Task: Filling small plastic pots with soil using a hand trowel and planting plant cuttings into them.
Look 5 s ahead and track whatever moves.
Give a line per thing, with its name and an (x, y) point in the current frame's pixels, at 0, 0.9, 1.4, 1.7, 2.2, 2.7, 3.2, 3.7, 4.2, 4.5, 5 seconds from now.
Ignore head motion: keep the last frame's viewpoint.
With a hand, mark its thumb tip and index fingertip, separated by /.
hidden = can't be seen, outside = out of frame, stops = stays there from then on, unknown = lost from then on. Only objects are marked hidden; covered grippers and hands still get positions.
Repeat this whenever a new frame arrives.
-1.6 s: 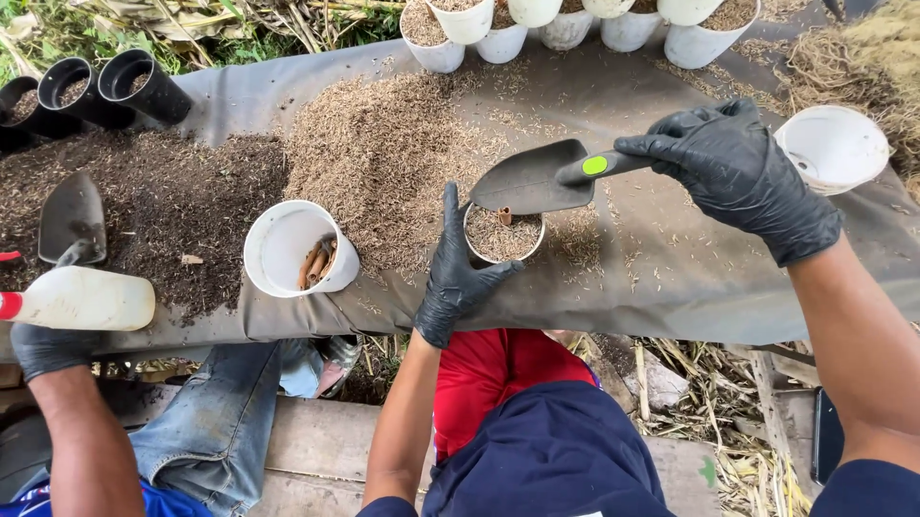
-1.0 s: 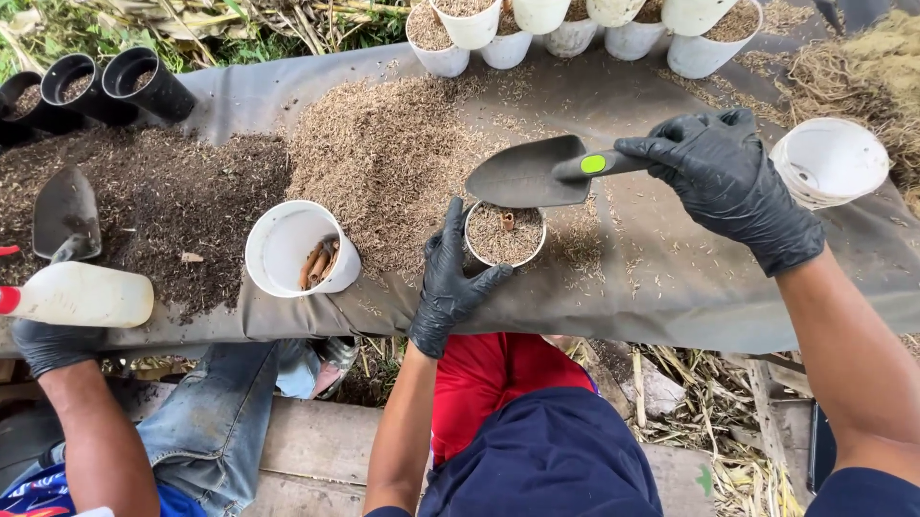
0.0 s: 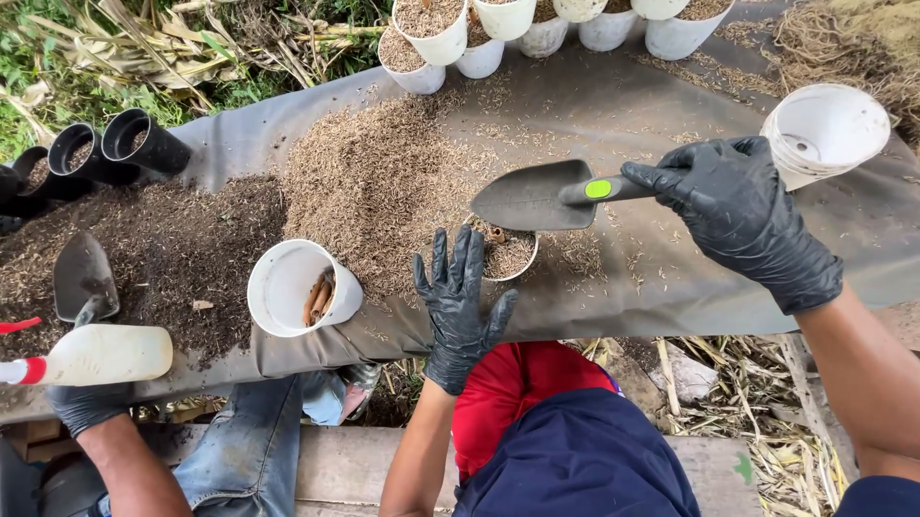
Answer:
hand trowel with grey and green handle: (566, 194) (568, 214) (591, 223) (610, 215) (608, 189) (615, 176) stops
small white plastic pot: (505, 250) (498, 246) (488, 238) stops
left hand: (515, 288)/(479, 235) (514, 289)/(485, 238) (514, 303)/(475, 255) (519, 304)/(492, 259) (528, 305)/(515, 259) (519, 299)/(506, 254) (516, 313)/(505, 257) (509, 283)/(469, 227) (513, 278)/(474, 220) (507, 293)/(481, 225) (485, 299)/(443, 232)
right hand: (661, 183)/(625, 165) (701, 226)/(659, 195) (706, 242)/(673, 213) (705, 236)/(700, 220) (679, 228)/(668, 200) (547, 315)/(555, 259) (510, 310)/(509, 262) (496, 298)/(502, 230) (492, 303)/(495, 226) (492, 286)/(496, 217) (513, 285)/(518, 211)

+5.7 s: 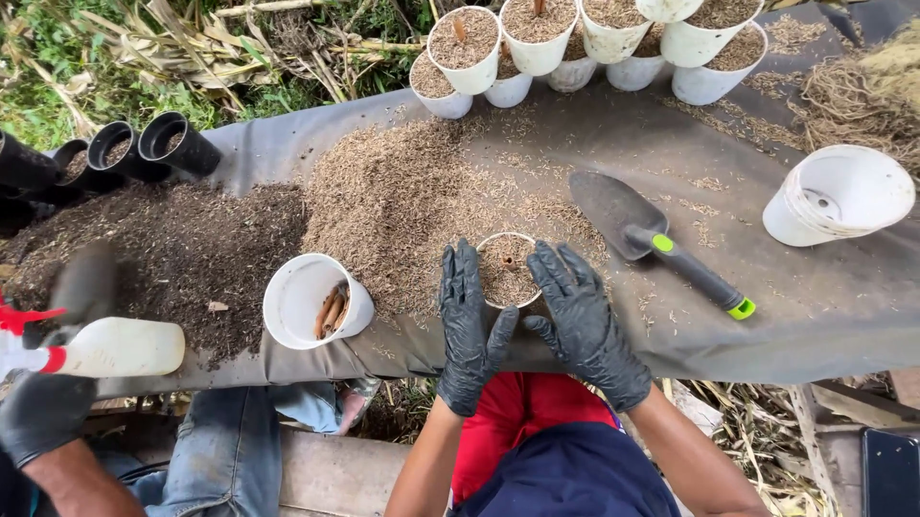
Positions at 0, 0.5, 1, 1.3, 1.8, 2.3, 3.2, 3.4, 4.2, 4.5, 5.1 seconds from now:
small white plastic pot: (507, 270) (507, 269) (509, 270) (524, 253) (521, 143) (490, 15) outside outside outside outside (492, 19)
left hand: (519, 302)/(472, 248) (511, 300)/(473, 249) (514, 308)/(461, 260) (530, 295)/(467, 239) (556, 182)/(461, 94) (523, 42)/outside (525, 16)/outside (525, 18)/outside (525, 16)/outside (523, 18)/outside (483, 33)/outside
right hand: (519, 318)/(531, 254) (517, 322)/(529, 256) (530, 301)/(551, 243) (533, 291)/(569, 218) (563, 185)/(581, 126) (548, 76)/(544, 21) (523, 26)/outside (522, 31)/outside (519, 33)/outside (520, 39)/outside (651, 118)/(674, 42)

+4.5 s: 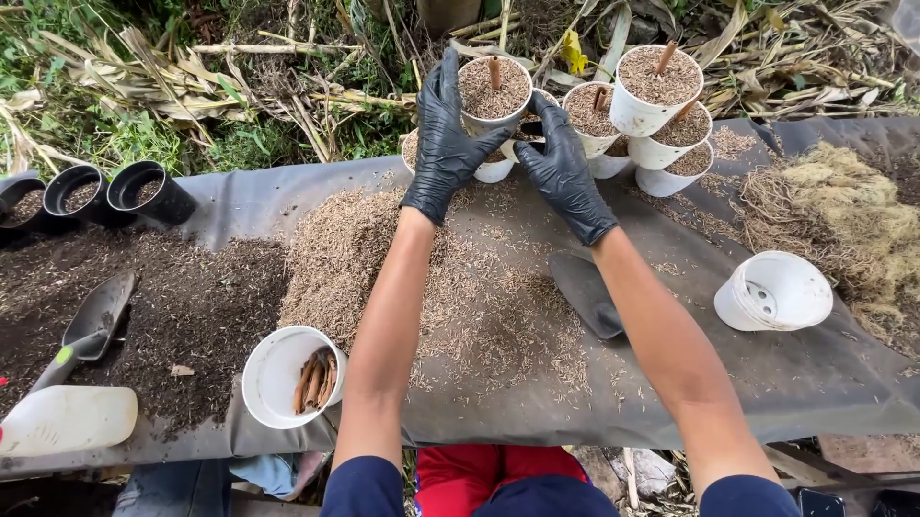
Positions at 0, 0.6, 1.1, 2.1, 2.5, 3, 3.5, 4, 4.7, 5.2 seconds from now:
hand trowel with grey and green handle: (589, 299) (589, 299) (589, 299) (589, 299) (589, 299) (611, 303) (536, 241) (406, 178) (421, 209) (437, 220)
small white plastic pot: (779, 290) (779, 290) (773, 287) (517, 391) (467, 366) stops
left hand: (517, 121)/(447, 48) (485, 138)/(406, 71) (495, 366)/(456, 297) (415, 479)/(415, 455) (452, 448)/(417, 414) (456, 428)/(398, 386) (437, 419)/(401, 383) (426, 422)/(419, 393) (426, 424)/(423, 396) (424, 432)/(418, 397)
right hand: (514, 140)/(535, 91) (631, 227)/(651, 166) (754, 314)/(792, 263) (513, 444)/(503, 361) (460, 421)/(456, 345) (633, 352)/(644, 325) (556, 264)/(565, 253) (433, 190)/(423, 170) (440, 218)/(447, 218) (459, 250)/(467, 257)

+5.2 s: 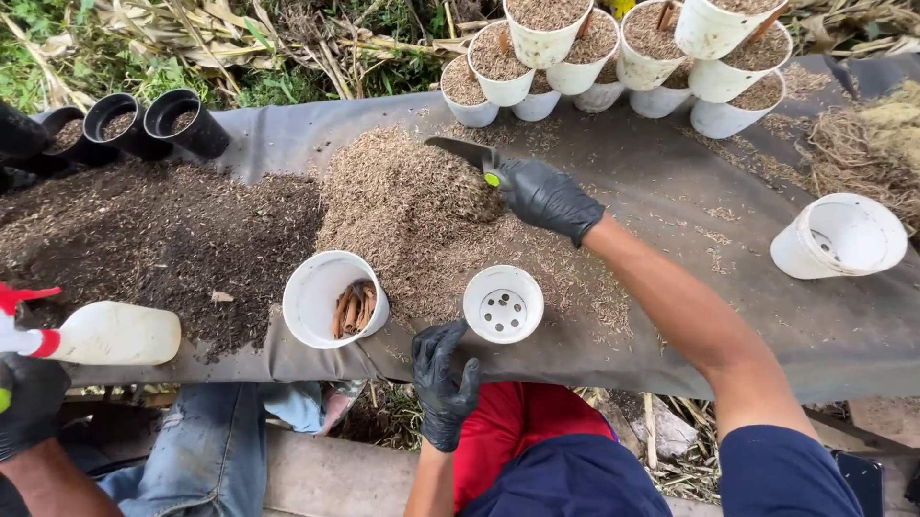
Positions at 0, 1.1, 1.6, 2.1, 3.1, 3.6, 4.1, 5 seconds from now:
hand trowel with grey and green handle: (474, 161) (517, 218) (532, 212) (582, 206) (647, 246) (489, 225) (532, 222) (583, 231)
small white plastic pot: (503, 304) (503, 304) (503, 304) (491, 273) (450, 238) (463, 289) (468, 297) (511, 271)
left hand: (464, 360)/(458, 326) (488, 183)/(483, 160) (528, 335)/(461, 260) (533, 296)/(437, 241) (487, 251)/(399, 221) (496, 306)/(410, 266) (502, 319)/(418, 269) (550, 287)/(462, 237)
right hand: (499, 187)/(507, 194) (520, 234)/(514, 220) (561, 234)/(559, 221) (632, 212)/(621, 197) (692, 210)/(694, 248) (522, 233)/(522, 229) (560, 224)/(564, 227) (637, 199)/(624, 196)

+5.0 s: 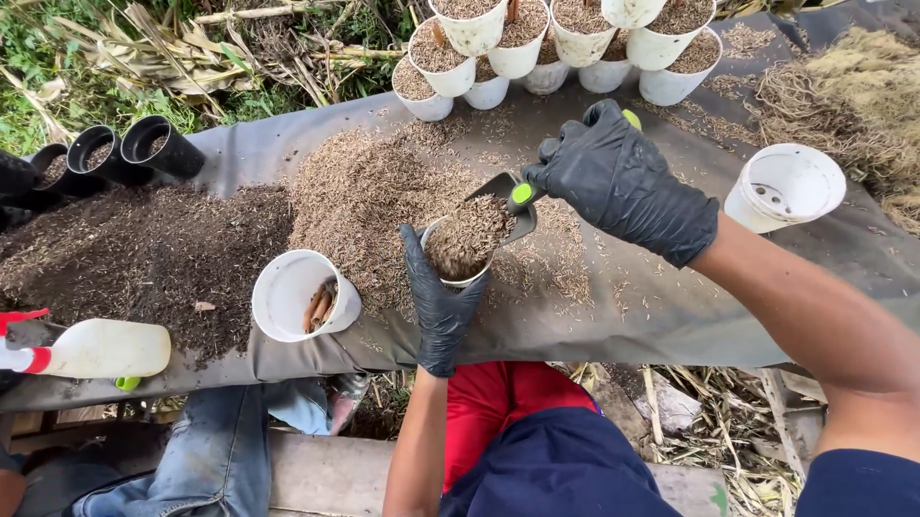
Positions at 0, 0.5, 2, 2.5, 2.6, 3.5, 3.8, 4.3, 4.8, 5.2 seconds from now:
hand trowel with grey and green handle: (506, 205) (501, 180) (571, 218) (571, 224) (572, 220) stops
small white plastic pot: (456, 253) (470, 241) (485, 235) (486, 240) (481, 239) (498, 256) (508, 268) (500, 259) stops
left hand: (492, 264)/(400, 224) (501, 257)/(421, 217) (512, 262)/(447, 202) (511, 264)/(449, 210) (511, 265)/(450, 210) (525, 283)/(471, 222) (531, 297)/(483, 235) (385, 323)/(338, 286) (356, 295)/(337, 299) (350, 299)/(329, 302)
right hand: (555, 170)/(543, 168) (527, 134)/(542, 142) (609, 237)/(613, 216) (613, 241)/(614, 218) (611, 244)/(614, 222) (616, 244)/(620, 218) stops

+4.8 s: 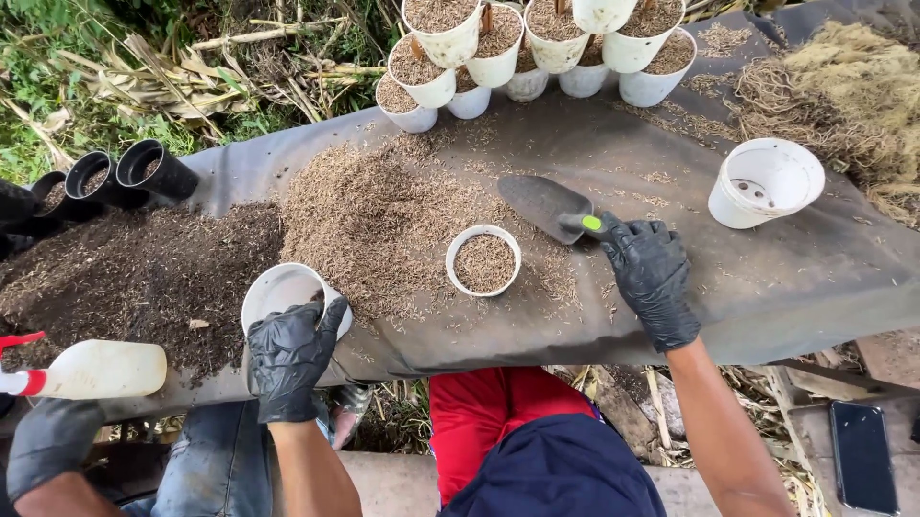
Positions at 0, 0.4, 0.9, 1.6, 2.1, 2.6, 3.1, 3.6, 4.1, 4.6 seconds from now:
brown plant cutting: hidden hidden (266, 296) (456, 242) (471, 249) (471, 249) (472, 250) (473, 250) (473, 245) (467, 251)
left hand: (344, 301)/(327, 307) (340, 307)/(320, 310) (257, 299)/(248, 289) (457, 240)/(453, 226) (476, 239)/(472, 229) (473, 240)/(469, 232) (474, 242)/(470, 238) (472, 244)/(474, 238) (477, 246)/(478, 240) (474, 252)/(475, 242)

